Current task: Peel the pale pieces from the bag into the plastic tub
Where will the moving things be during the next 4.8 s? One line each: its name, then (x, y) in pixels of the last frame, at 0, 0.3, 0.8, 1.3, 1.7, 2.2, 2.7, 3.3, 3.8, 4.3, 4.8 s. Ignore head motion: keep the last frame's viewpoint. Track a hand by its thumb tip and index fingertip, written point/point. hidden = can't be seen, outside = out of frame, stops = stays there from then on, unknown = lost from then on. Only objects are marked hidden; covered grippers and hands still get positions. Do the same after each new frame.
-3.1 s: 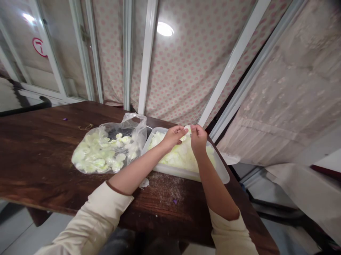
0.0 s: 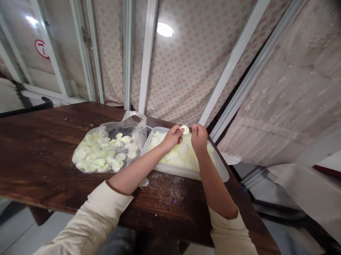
stack of pale petal pieces: (185, 130) (184, 130) (181, 131) (184, 134) (183, 130) (184, 132) (185, 130) (183, 128) (175, 131) (179, 131) (184, 131)
left hand: (185, 129)/(181, 133) (186, 130)/(183, 134) (186, 129)/(181, 133) (185, 129)/(183, 134) (184, 126)/(181, 132) (183, 126)/(179, 133) (185, 128)/(184, 133) (186, 128)/(183, 134) (182, 126)/(178, 133) (179, 125)/(180, 126) (184, 129)/(180, 135)
right hand: (194, 126)/(191, 129) (187, 127)/(188, 132) (193, 125)/(192, 132) (187, 127)/(192, 136) (195, 126)/(192, 129) (189, 126)/(190, 134) (189, 127)/(188, 134) (188, 125)/(184, 131) (189, 127)/(188, 129) (182, 130)/(182, 135) (188, 127)/(185, 134)

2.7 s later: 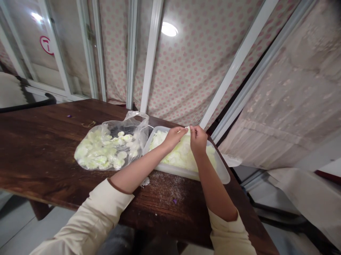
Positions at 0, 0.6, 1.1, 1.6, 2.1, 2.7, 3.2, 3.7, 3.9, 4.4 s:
stack of pale petal pieces: (187, 130) (186, 129) (177, 131) (182, 131) (186, 132) (183, 132) (184, 130) (183, 132) stops
left hand: (188, 128)/(186, 133) (189, 129)/(185, 134) (184, 126)/(181, 133) (181, 125)/(183, 126) (187, 129)/(182, 135) (184, 125)/(182, 132) (188, 129)/(184, 134) (185, 125)/(183, 132) stops
right hand: (192, 127)/(191, 134) (190, 126)/(186, 131) (191, 127)/(191, 130) (184, 130)/(185, 136) (190, 128)/(187, 134) (194, 127)/(191, 133) (189, 129)/(187, 135) (192, 127)/(189, 131) (186, 128)/(186, 134) (193, 127)/(190, 132)

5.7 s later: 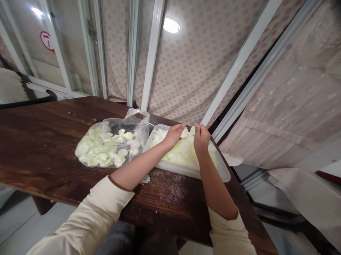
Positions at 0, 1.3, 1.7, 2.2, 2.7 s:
left hand: (187, 123)/(184, 132) (183, 121)/(180, 136) (188, 129)/(181, 137) (135, 118)/(131, 122) (134, 140)/(132, 130)
right hand: (197, 124)/(198, 134) (193, 125)/(195, 135) (194, 125)/(194, 128) (200, 124)/(197, 124) (197, 125)/(195, 126)

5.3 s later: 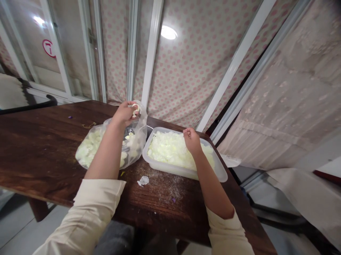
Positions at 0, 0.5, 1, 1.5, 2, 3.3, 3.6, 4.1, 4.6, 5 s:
pale yellow-green petal piece: hidden hidden (175, 130) (180, 130) (185, 132) stops
small whitish petal clump: hidden hidden hidden hidden hidden (172, 128) (174, 129) (172, 127) (180, 125) (182, 126)
right hand: (185, 131)/(184, 133) (177, 136)/(181, 138) (176, 136)/(175, 136) (189, 128)/(192, 137) (188, 128)/(187, 133) (192, 127)/(190, 134) (192, 127)/(189, 133) (192, 127)/(189, 134) (192, 127)/(189, 134) (191, 128)/(186, 132)

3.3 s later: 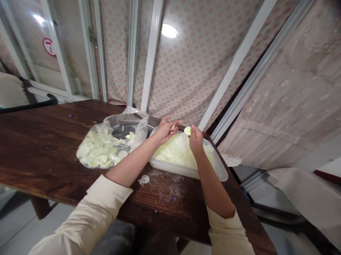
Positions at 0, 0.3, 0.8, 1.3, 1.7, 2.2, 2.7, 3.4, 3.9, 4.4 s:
pale yellow-green petal piece: (188, 130) (187, 130) (187, 131) (187, 131) (187, 132) (186, 131) (180, 129) (128, 125) (143, 121) hidden
small whitish petal clump: (173, 127) (174, 128) (172, 126) (180, 124) (183, 125) (178, 126) (155, 107) (92, 80) (145, 97) (162, 109)
left hand: (179, 122)/(172, 117) (177, 124)/(170, 116) (174, 117)/(172, 116) (179, 118)/(179, 116) (183, 123)/(184, 115) (180, 119)/(182, 111) (149, 96)/(150, 102) (93, 75)/(97, 65) (144, 87)/(149, 97) (166, 99)/(163, 111)
right hand: (193, 126)/(191, 133) (193, 126)/(190, 133) (192, 126)/(190, 133) (192, 126)/(190, 134) (192, 127)/(187, 131) (191, 126)/(189, 133) (183, 128)/(183, 131) (125, 129)/(128, 128) (138, 124)/(140, 129) (199, 108)/(193, 119)

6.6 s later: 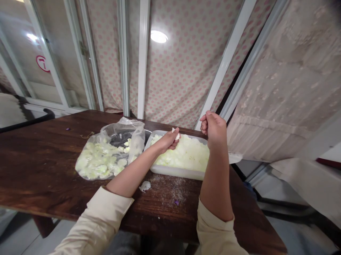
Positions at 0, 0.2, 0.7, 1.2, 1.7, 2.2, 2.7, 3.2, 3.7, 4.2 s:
small whitish petal clump: (176, 134) (178, 133) (177, 133) (172, 129) (171, 129) (177, 129) (178, 134) stops
left hand: (181, 129)/(179, 137) (184, 134)/(179, 138) (185, 134)/(179, 138) (179, 128)/(177, 135) (178, 127)/(177, 135) (182, 136)/(181, 139) stops

